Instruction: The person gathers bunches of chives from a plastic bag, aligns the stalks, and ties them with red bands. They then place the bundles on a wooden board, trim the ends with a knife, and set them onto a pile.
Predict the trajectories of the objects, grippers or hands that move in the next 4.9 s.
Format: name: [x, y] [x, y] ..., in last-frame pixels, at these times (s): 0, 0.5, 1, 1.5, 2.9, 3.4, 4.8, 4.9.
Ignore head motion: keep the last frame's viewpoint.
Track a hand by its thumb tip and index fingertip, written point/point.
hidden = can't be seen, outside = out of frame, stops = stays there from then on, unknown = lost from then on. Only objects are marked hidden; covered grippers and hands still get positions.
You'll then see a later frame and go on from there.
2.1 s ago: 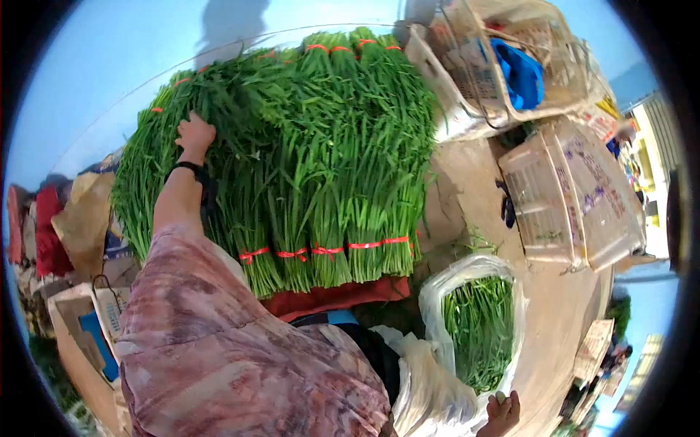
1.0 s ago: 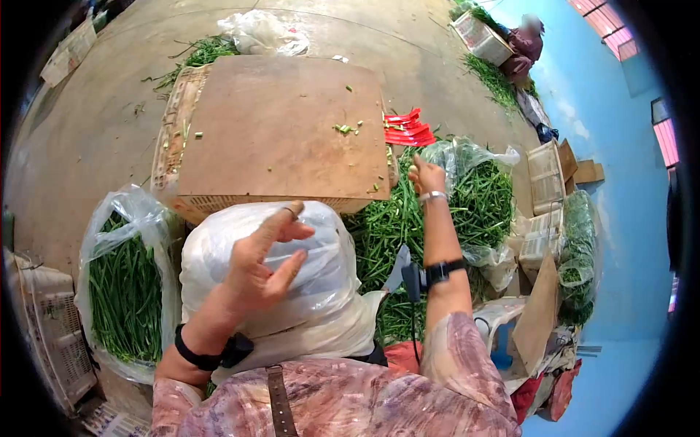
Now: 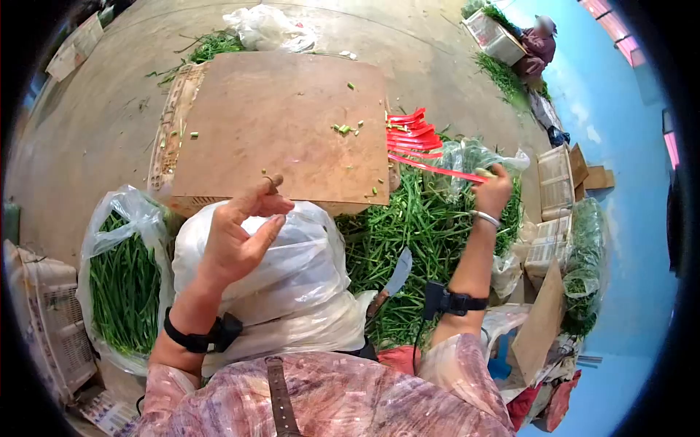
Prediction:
red tie band: [435, 169] [373, 123] [252, 118] [242, 114] [200, 174] stops
clear plastic bag of chives: [124, 284] [124, 284] [124, 284] [124, 284] [136, 291] [142, 293] [130, 289] [130, 289]
left hand: [279, 217]/[277, 179] [310, 189]/[316, 177] [254, 176]/[269, 182] [255, 160]/[269, 182] [147, 366]/[147, 381] [113, 349]/[107, 345] [115, 381]/[111, 387] [119, 384]/[115, 387]
right hand: [491, 173]/[491, 160] [437, 71]/[424, 59] [301, 84]/[318, 68] [267, 125]/[265, 121] [126, 338]/[116, 338] [101, 321]/[93, 321] [136, 341]/[129, 342] [131, 342]/[121, 338]

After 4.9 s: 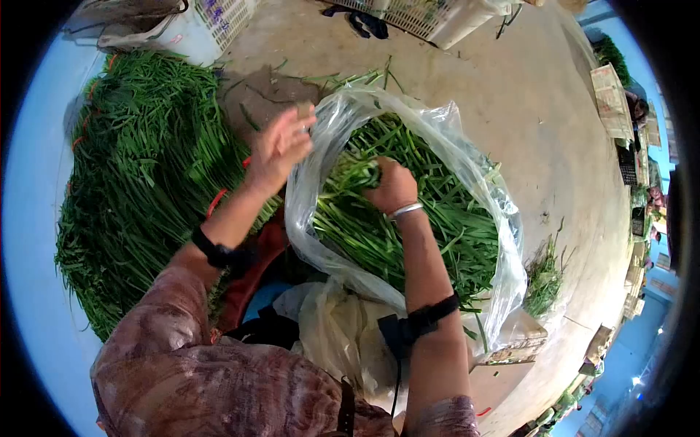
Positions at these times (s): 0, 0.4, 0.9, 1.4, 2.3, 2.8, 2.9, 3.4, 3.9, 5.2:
bunch of green chives: [370, 177] [402, 180] [415, 188] [461, 231] outside outside outside outside outside outside
left hand: [313, 139]/[303, 101] [382, 174]/[385, 136] [394, 181]/[411, 160] [365, 211]/[380, 195] outside outside outside outside outside outside
right hand: [365, 187]/[373, 161] [390, 188]/[399, 152] [396, 193]/[411, 160] [453, 220]/[479, 183] unknown

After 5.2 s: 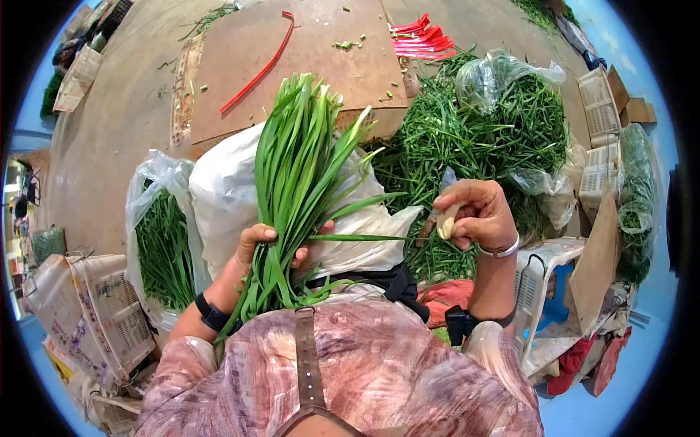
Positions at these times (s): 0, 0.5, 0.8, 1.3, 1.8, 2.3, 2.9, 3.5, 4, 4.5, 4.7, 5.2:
bunch of green chives: [293, 191] [291, 190] [290, 188] [293, 189] [290, 189] [293, 180] [292, 187] [279, 200] [282, 198] [278, 194] [275, 195] [287, 192]
left hand: [272, 228]/[318, 209] [268, 228]/[313, 210] [269, 228]/[313, 212] [269, 227]/[312, 212] [268, 231]/[312, 215] [277, 237]/[303, 222] [263, 237]/[290, 237] [255, 244]/[282, 234] [257, 244]/[280, 237] [255, 252]/[282, 235] [258, 254]/[283, 233] [262, 251]/[272, 224]
right hand: [455, 223]/[438, 197] [468, 194]/[470, 172] [404, 216]/[396, 207] [404, 170]/[407, 153] [426, 174]/[421, 179] [358, 121]/[356, 128] [410, 105]/[413, 102] [414, 152]/[410, 154] [461, 126]/[476, 115] [387, 123]/[384, 119] [489, 130]/[485, 126] [355, 118]/[356, 96]

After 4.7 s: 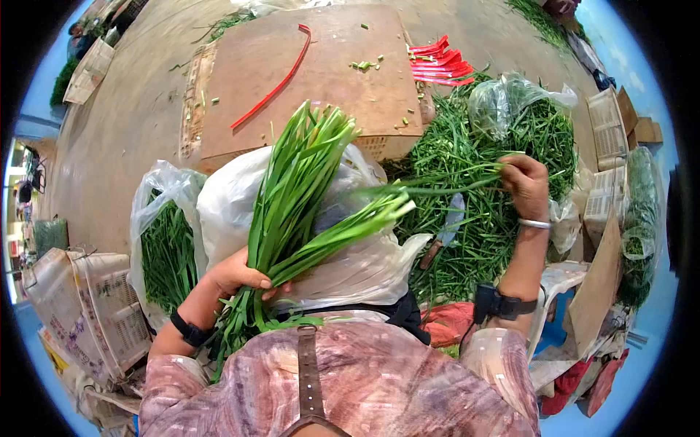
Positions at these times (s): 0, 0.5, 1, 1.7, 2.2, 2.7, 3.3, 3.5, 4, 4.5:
bunch of green chives: [287, 224] [300, 224] [281, 213] [280, 217] [280, 217] [282, 214] [285, 217] [282, 216] [272, 215] [268, 213]
left hand: [268, 283]/[293, 261] [272, 280]/[282, 252] [261, 264]/[269, 235] [268, 267]/[271, 226] [271, 277]/[276, 220] [272, 279]/[277, 221] [272, 277]/[274, 221] [271, 276]/[275, 224] [250, 256]/[248, 216] [246, 250]/[250, 222]
right hand: [502, 165]/[499, 160] [372, 154]/[374, 127] [385, 209]/[376, 188] [348, 269]/[349, 251] [432, 158]/[439, 137] [484, 159]/[479, 163] [455, 171]/[440, 167] [524, 183]/[524, 184] [361, 136]/[366, 138] [444, 159]/[445, 155]

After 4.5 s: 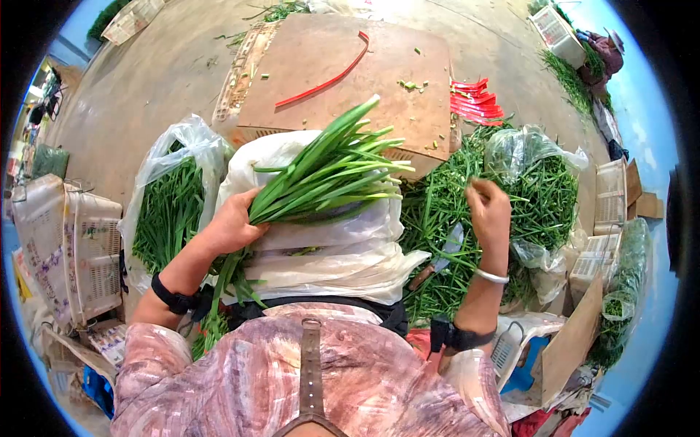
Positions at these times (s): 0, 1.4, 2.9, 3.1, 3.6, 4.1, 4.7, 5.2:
bunch of green chives: [297, 191] [313, 189] [296, 210] [288, 207] [287, 202] [287, 202] [292, 202] [294, 201]
left hand: [266, 221]/[278, 195] [277, 220]/[289, 180] [256, 208]/[279, 176] [254, 212]/[268, 171] [251, 205]/[263, 166] [248, 199]/[264, 167] stops
right hand: [467, 183]/[466, 181] [422, 183]/[415, 184] [472, 189]/[471, 173] [410, 215]/[407, 199] [359, 269]/[350, 247] [341, 224]/[353, 212] [419, 226]/[418, 225] [402, 215]/[403, 186]

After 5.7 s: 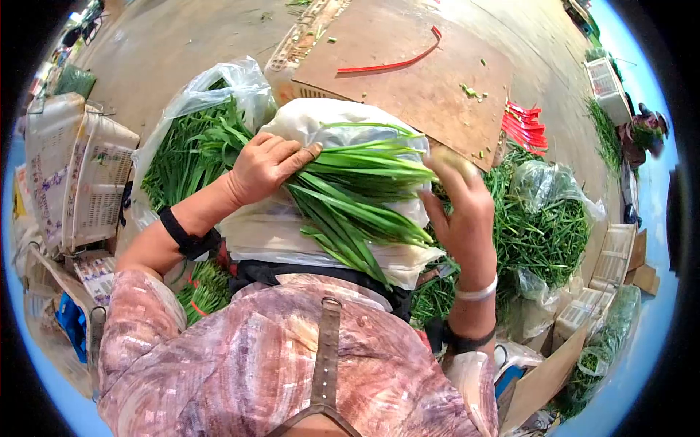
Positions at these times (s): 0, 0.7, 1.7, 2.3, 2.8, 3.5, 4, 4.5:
bunch of green chives: [328, 180] [314, 181] [314, 181] [310, 179] [378, 84] [489, 130] [476, 124] [481, 115]
left hand: [292, 163]/[315, 142] [284, 153]/[303, 134] [284, 155]/[303, 133] [287, 145]/[316, 109] [416, 90]/[468, 77] [456, 147]/[480, 158] [421, 122]/[431, 122] [442, 130]/[462, 153]
right hand: [419, 195]/[425, 166] [412, 162]/[424, 151] [401, 175]/[394, 162] [481, 219]/[500, 180] [355, 118]/[366, 83] [513, 88]/[499, 73] [501, 92]/[487, 80] [502, 83]/[487, 70]

